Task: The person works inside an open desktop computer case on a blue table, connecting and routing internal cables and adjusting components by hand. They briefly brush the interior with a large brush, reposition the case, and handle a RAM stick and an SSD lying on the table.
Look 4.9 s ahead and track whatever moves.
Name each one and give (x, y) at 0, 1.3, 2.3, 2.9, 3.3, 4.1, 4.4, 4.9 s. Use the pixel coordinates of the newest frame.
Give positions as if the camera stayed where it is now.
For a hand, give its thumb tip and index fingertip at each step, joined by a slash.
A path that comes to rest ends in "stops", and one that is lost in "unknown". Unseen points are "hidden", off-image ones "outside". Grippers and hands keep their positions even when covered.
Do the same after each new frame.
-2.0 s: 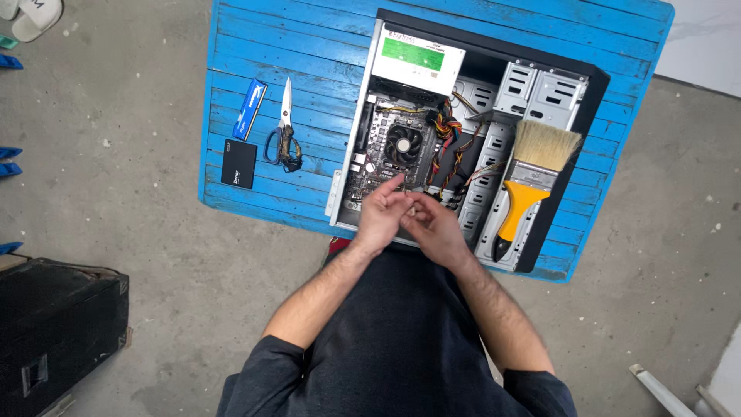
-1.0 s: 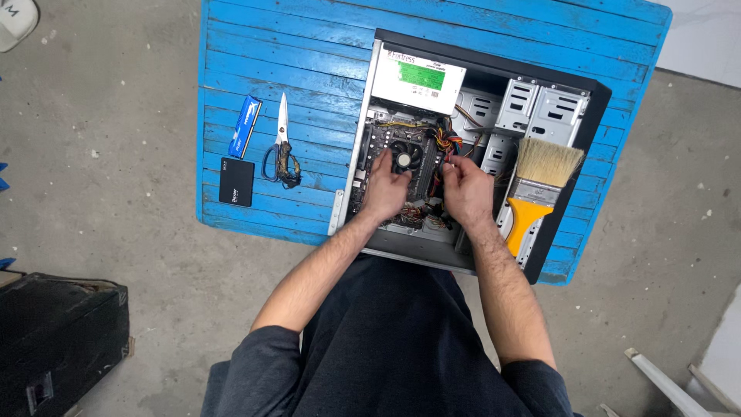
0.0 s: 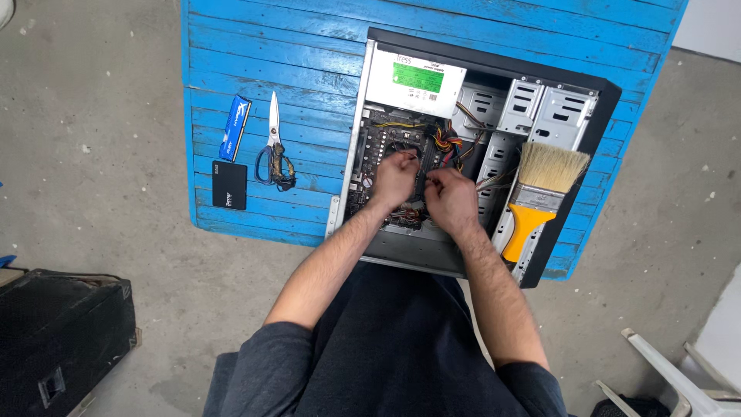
thin black wire with white connector: (423, 170) (434, 175) (413, 177) (396, 144) (394, 136) (394, 135) (396, 152) (396, 172)
left hand: (415, 160)/(416, 151) (424, 162)/(421, 151) (415, 208)/(409, 187) (399, 162)/(380, 139) (394, 149)/(382, 130) (389, 134)/(388, 139) (390, 150)/(389, 153) (396, 173)/(396, 176)
right hand: (430, 183)/(430, 176) (443, 185)/(444, 179) (418, 144)/(416, 139) (399, 128)/(397, 124) (396, 132)/(396, 126) (394, 131)/(399, 124) (404, 148)/(408, 130) (404, 173)/(404, 152)

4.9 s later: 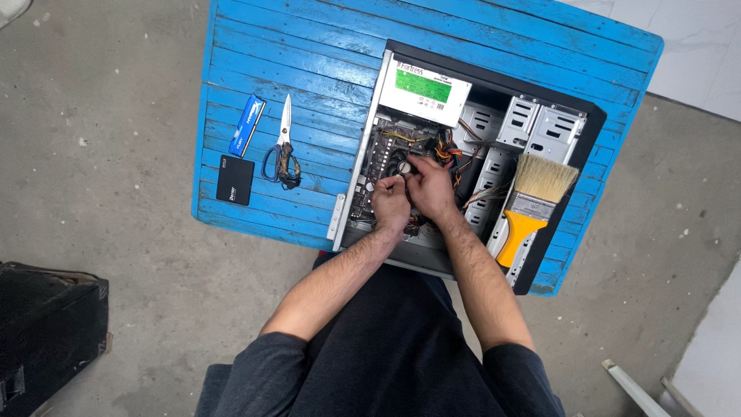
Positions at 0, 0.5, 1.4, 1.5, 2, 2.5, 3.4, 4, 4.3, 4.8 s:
thin black wire with white connector: (401, 176) (396, 169) (398, 195) (404, 195) (401, 204) (415, 192) (435, 150) (426, 166) (431, 183) (422, 170)
left hand: (400, 177)/(399, 180) (399, 176)/(397, 179) (400, 208)/(401, 210) (401, 210)/(402, 211) (403, 210)/(405, 213) (398, 163)/(395, 142) (399, 145)/(399, 139) (404, 151)/(393, 139) (422, 170)/(423, 162) (399, 151)/(403, 148)
right hand: (409, 176)/(410, 157) (395, 156)/(397, 145) (403, 185)/(398, 172) (413, 189)/(409, 166) (406, 211)/(402, 198) (419, 204)/(417, 195) (449, 156)/(451, 149) (439, 175)/(441, 164) (438, 194)/(440, 194) (433, 177)/(432, 178)

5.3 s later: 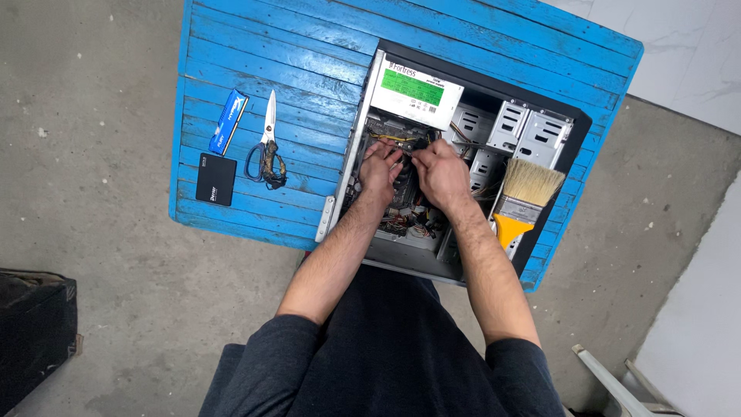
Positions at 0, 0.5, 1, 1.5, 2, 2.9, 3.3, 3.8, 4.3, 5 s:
thin black wire with white connector: (409, 155) (399, 144) (397, 143) (401, 142) (404, 153) (403, 176) (411, 175) (409, 172) stops
left hand: (381, 147)/(387, 141) (383, 150)/(388, 141) (388, 152)/(391, 143) (399, 144)/(400, 139) (399, 152)/(401, 157) (396, 182)/(401, 184) (407, 154)/(409, 155) (395, 154)/(397, 158) (397, 151)/(400, 159) (402, 170)/(406, 173)
right hand: (417, 163)/(416, 157) (401, 136)/(402, 129) (400, 135)/(403, 140) (401, 134)/(402, 139) (409, 146)/(413, 136) (404, 164)/(400, 156) (409, 167)/(403, 160) (413, 156)/(408, 152) (422, 152)/(412, 141) (405, 162)/(400, 160)

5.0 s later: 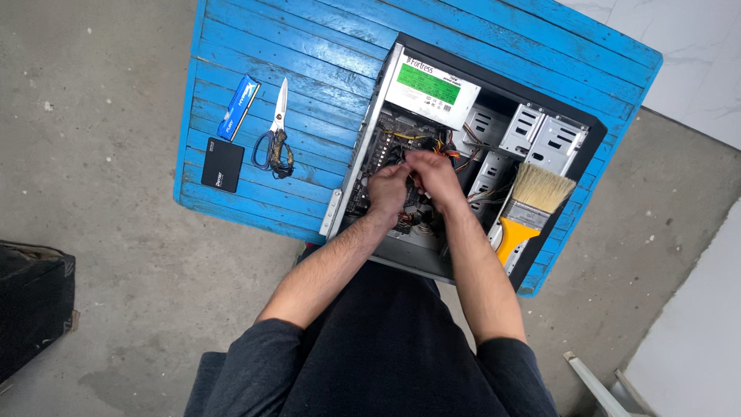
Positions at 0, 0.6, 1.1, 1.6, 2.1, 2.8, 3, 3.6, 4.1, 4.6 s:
thin black wire with white connector: (409, 166) (422, 154) (425, 140) (421, 140) (414, 142) (414, 144) (414, 151) (413, 170) (412, 162) (416, 152)
left hand: (406, 166)/(410, 170) (415, 154)/(409, 139) (406, 136)/(414, 130) (406, 136)/(413, 142) (407, 140)/(414, 141) (410, 150)/(419, 147) (412, 153)/(418, 151) (411, 172)/(419, 176) (403, 161)/(403, 158) (411, 141)/(410, 144)
right hand: (410, 158)/(405, 156) (429, 156)/(424, 157) (446, 139)/(438, 138) (430, 151)/(431, 141) (419, 139)/(420, 129) (417, 144)/(417, 122) (418, 142)/(418, 121) (417, 162)/(419, 153) (418, 151)/(420, 143) (416, 155)/(413, 142)

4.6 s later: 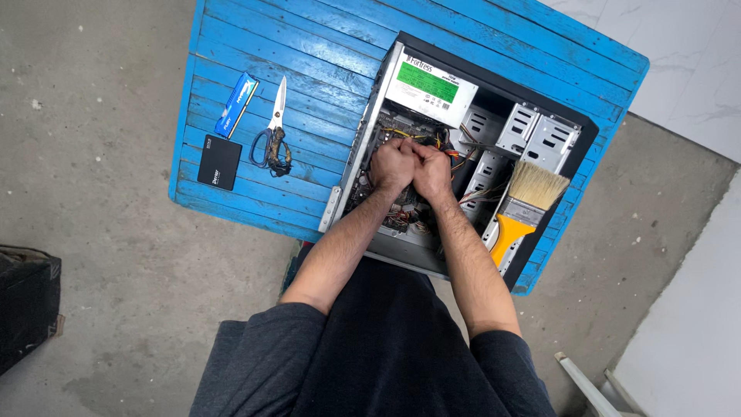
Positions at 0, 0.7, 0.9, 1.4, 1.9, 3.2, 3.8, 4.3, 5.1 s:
thin black wire with white connector: (412, 153) (412, 181) (411, 178) (408, 174) (406, 162) (413, 154) (410, 156) (403, 156) (411, 161)
left hand: (408, 141)/(406, 145) (408, 154)/(410, 155) (406, 145)/(406, 146) (396, 142)/(401, 147) (402, 141)/(402, 141) (405, 153)/(405, 154) (397, 150)/(395, 148) (397, 157)/(397, 155) (406, 146)/(408, 143)
right hand: (411, 155)/(409, 143) (410, 173)/(406, 171) (409, 172)/(404, 170) (412, 165)/(406, 166) (404, 174)/(400, 167) (422, 151)/(419, 145) (428, 148)/(425, 142) (408, 153)/(406, 141) (412, 169)/(414, 156)

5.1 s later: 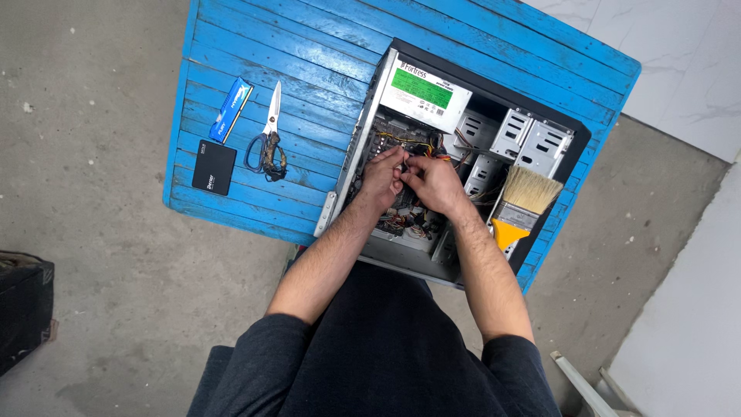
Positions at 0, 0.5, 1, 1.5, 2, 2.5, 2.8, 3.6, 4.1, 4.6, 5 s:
thin black wire with white connector: (404, 166) (413, 156) (415, 145) (417, 149) (415, 149) (413, 152) (411, 154) (409, 151) (409, 157) stops
right hand: (405, 175)/(407, 162) (418, 161)/(417, 156) (423, 143)/(426, 140) (424, 147)/(429, 137) (422, 151)/(421, 139) (414, 158)/(414, 139) (411, 158)/(413, 132) (410, 157)/(410, 146) (407, 168)/(411, 131) (406, 169)/(423, 166) (403, 169)/(416, 163)

